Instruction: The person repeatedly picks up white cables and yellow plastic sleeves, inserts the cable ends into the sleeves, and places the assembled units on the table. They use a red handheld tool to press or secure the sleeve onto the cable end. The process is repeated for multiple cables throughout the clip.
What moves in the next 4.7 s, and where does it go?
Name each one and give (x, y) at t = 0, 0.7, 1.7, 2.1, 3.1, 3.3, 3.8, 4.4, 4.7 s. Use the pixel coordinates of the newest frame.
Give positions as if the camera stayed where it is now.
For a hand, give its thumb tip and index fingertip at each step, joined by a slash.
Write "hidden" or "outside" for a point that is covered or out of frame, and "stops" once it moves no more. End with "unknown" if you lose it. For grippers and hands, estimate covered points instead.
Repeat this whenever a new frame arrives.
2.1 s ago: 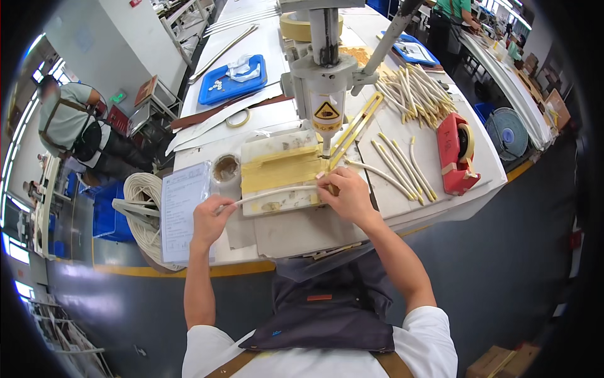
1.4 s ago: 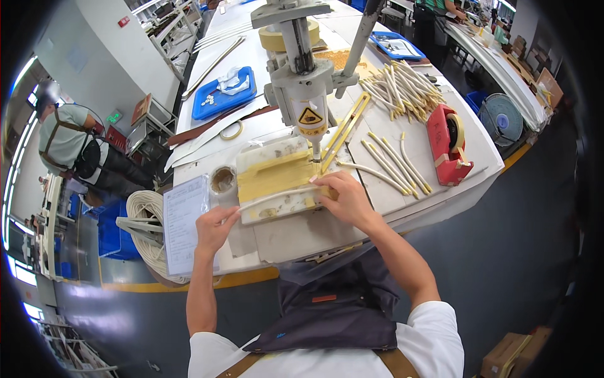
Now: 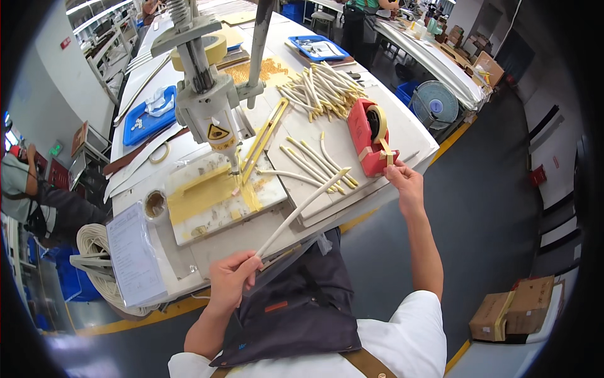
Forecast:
long white cord: (283, 227) (295, 240) (311, 261) (311, 263) (309, 257) (308, 256) (312, 259) (290, 241) (283, 239)
strip of yellow tape: (388, 154) (290, 255) (297, 269) (300, 267) (300, 267) (295, 263) (297, 269) (282, 255) (276, 249)
left hand: (255, 261)/(259, 255) (279, 260)/(282, 249) (290, 266)/(292, 267) (301, 275)/(289, 266) (285, 273)/(283, 257) (284, 274)/(281, 258) (291, 274)/(298, 281) (280, 263)/(279, 255) (272, 258)/(279, 258)
right hand: (391, 167)/(389, 170) (292, 258)/(305, 256) (299, 273)/(311, 264) (309, 257)/(311, 255) (309, 271)/(301, 253) (305, 271)/(297, 254) (301, 263)/(295, 260) (281, 254)/(281, 256) (283, 232)/(276, 240)

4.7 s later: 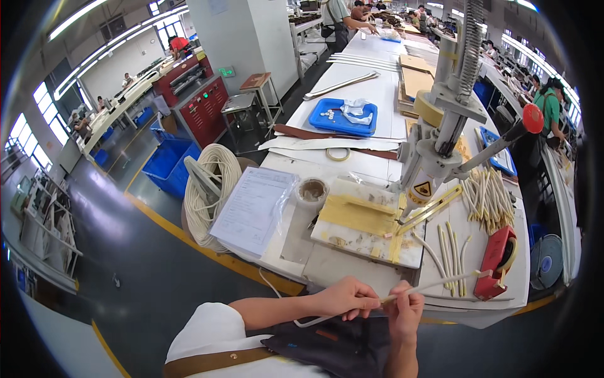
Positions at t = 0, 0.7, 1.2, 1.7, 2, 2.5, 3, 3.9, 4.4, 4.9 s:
long white cord: (396, 296) (393, 237) (385, 234) (383, 235) (383, 234) (386, 234) (388, 234) (386, 234) (367, 220) (370, 220)
press lever with red knob: (498, 145) (498, 145) (498, 145) (498, 145) (498, 145) (498, 145) (498, 145) (469, 218) (493, 146) (499, 145)
strip of yellow tape: (385, 300) (397, 236) (399, 229) (397, 230) (395, 231) (397, 230) (400, 229) (395, 232) hidden hidden
left hand: (376, 303)/(377, 307) (369, 250)/(373, 244) (366, 243)/(373, 235) (366, 240)/(370, 235) (367, 239)/(375, 232) (371, 241)/(375, 237) (371, 238)/(377, 234) (373, 240)/(379, 235) (365, 231)/(368, 213) (366, 232)/(368, 215)
right hand: (402, 291)/(392, 293) (417, 225)/(422, 225) (414, 218)/(426, 209) (413, 221)/(424, 210) (411, 218)/(423, 208) (411, 219)/(422, 210) (421, 214)/(428, 201) (486, 285)/(474, 276) (517, 126)/(501, 107) (406, 234)/(402, 223)

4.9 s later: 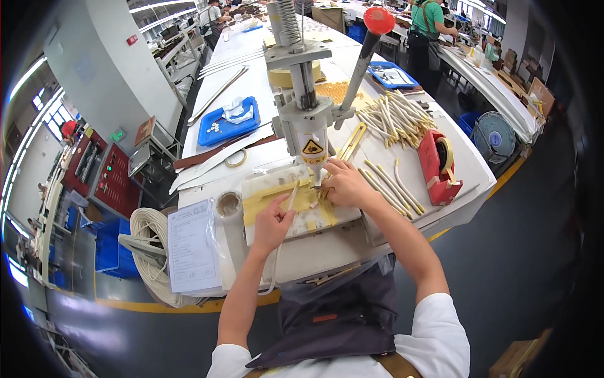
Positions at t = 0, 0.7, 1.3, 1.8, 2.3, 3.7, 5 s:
long white cord: (292, 200) (295, 206) (277, 236) (273, 224) (275, 223) (362, 245) (369, 263)
short cord piece with yellow tips: (343, 159) (395, 181) stops
strip of yellow tape: hidden hidden hidden hidden hidden (451, 184) (356, 275)
left hand: (293, 212)/(287, 197) (296, 220)/(293, 208) (244, 250)/(241, 245) (245, 238)/(244, 235) (243, 238)/(245, 236) (332, 269)/(336, 272) (352, 280)/(355, 270)
right hand: (332, 193)/(323, 186) (409, 202)/(410, 191) (317, 227)/(321, 220) (316, 217)/(318, 213) (319, 216)/(320, 214) (455, 191)/(450, 195) (358, 277)/(369, 277)

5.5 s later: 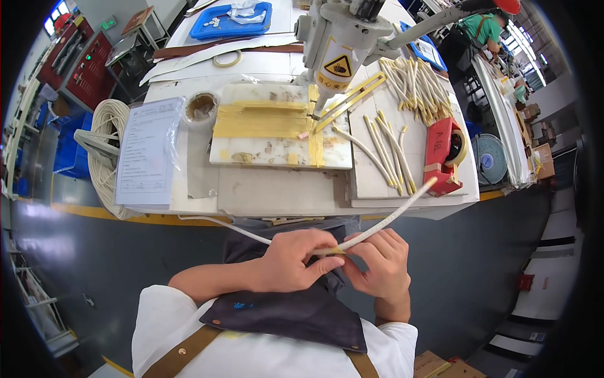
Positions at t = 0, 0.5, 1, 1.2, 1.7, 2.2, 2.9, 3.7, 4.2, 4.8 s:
long white cord: (357, 240) (361, 255) (360, 255) (361, 249) (352, 246) (348, 236) (310, 178) (300, 134) stops
strip of yellow tape: (337, 250) (343, 257) (344, 256) (342, 253) (328, 245) (330, 243) (325, 171) (317, 125) stops
left hand: (337, 256)/(332, 246) (338, 264)/(336, 258) (335, 261)/(338, 275) (332, 257)/(337, 248) (321, 253)/(325, 241) (325, 250)/(323, 246) (282, 202)/(285, 191) (274, 151)/(277, 145) (273, 149)/(272, 149) (273, 153)/(280, 145)
right hand: (343, 255)/(354, 252) (349, 248)/(350, 242) (340, 249)/(359, 221) (342, 250)/(347, 226) (333, 247)/(333, 238) (333, 237)/(340, 221) (355, 147)/(344, 150) (332, 107)/(342, 108) (331, 108)/(343, 110) (336, 110)/(344, 110)

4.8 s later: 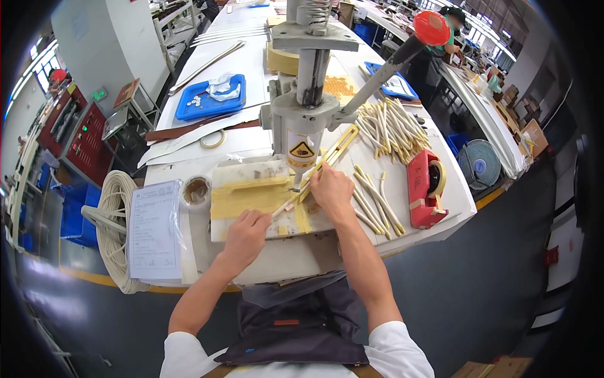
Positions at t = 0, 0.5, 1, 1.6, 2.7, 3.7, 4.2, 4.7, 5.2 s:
long white cord: (285, 205) (287, 204) (285, 205) (287, 204) (270, 197) (287, 252) (241, 231) (244, 221) (243, 218)
press lever with red knob: (389, 70) (389, 70) (389, 70) (391, 84) (378, 74) stops
short cord piece with yellow tips: hidden hidden hidden hidden (331, 160) (381, 201) stops
left hand: (265, 225)/(271, 218) (270, 225)/(275, 216) (273, 220)/(277, 212) (273, 218)/(278, 211) (267, 213)/(264, 205) (281, 263)/(281, 251) (203, 241)/(201, 233) (208, 230)/(209, 224) (207, 230)/(207, 223)
right hand: (317, 174)/(324, 171) (319, 173)/(327, 171) (318, 173)/(327, 167) (473, 33)/(437, 29) (312, 195)/(303, 187) (340, 242)/(341, 233) (283, 227)/(287, 222) (291, 221)/(293, 214) (292, 220)/(294, 216)

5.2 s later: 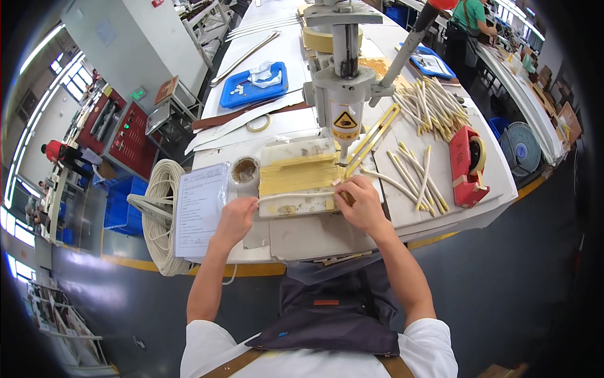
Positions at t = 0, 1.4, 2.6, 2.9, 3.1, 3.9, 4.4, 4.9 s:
long white cord: (291, 195) (379, 234) (390, 247) (390, 246) (390, 247) (394, 260) stops
strip of yellow tape: hidden (475, 188) (371, 257) (374, 261) (372, 257) (378, 268) (382, 272) (380, 266)
left hand: (255, 207)/(255, 201) (342, 255)/(348, 249) (364, 262)/(369, 253) (364, 262)/(369, 252) (364, 262)/(369, 251) (378, 274)/(374, 265) (376, 277)/(380, 293) (364, 269)/(367, 253)
right hand: (339, 196)/(341, 193) (474, 200)/(468, 202) (375, 260)/(384, 262) (377, 265)/(384, 270) (376, 262)/(383, 265) (391, 262)/(392, 256) (385, 261)/(393, 228) (380, 273)/(379, 252)

